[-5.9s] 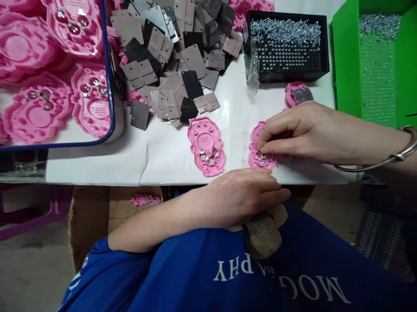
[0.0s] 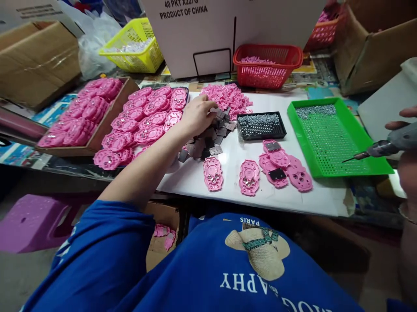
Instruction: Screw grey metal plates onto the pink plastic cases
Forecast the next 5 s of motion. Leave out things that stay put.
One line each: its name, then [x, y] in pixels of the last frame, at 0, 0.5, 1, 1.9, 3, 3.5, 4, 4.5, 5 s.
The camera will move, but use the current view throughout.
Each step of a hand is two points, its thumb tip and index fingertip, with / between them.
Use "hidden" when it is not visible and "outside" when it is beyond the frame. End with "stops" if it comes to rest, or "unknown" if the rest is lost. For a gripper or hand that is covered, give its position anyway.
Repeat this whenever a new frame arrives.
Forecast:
grey electric screwdriver: hidden [387, 124] [387, 124] [387, 124] [387, 124] [387, 124] outside outside outside
grey metal plate: hidden hidden [222, 112] [267, 177] [248, 181] [247, 181] [254, 180] stops
left hand: [213, 114]/[217, 109] [217, 112]/[217, 109] [220, 101]/[213, 106] [267, 163]/[267, 168] [239, 205]/[249, 199] [240, 198]/[249, 193] [238, 189]/[254, 184] stops

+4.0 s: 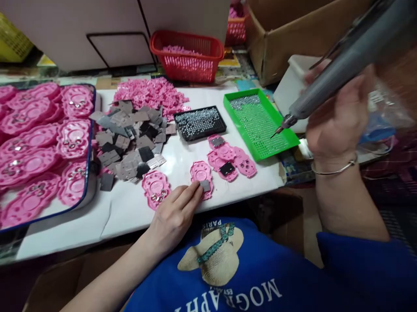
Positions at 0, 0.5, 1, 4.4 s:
grey electric screwdriver: [349, 66] [335, 45] [328, 46] [321, 100]
right hand: [345, 82]/[326, 60] outside [361, 45]/[300, 50] [329, 80]/[313, 73]

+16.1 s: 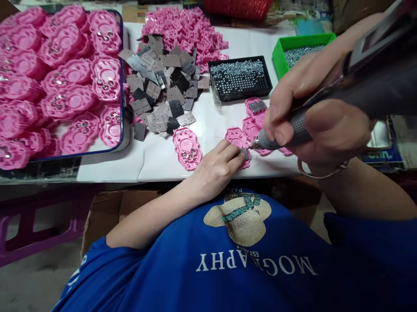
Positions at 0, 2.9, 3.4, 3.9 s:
left hand: [241, 161]/[246, 158] [228, 160]/[245, 143] [228, 160]/[246, 143] [229, 163]/[245, 150]

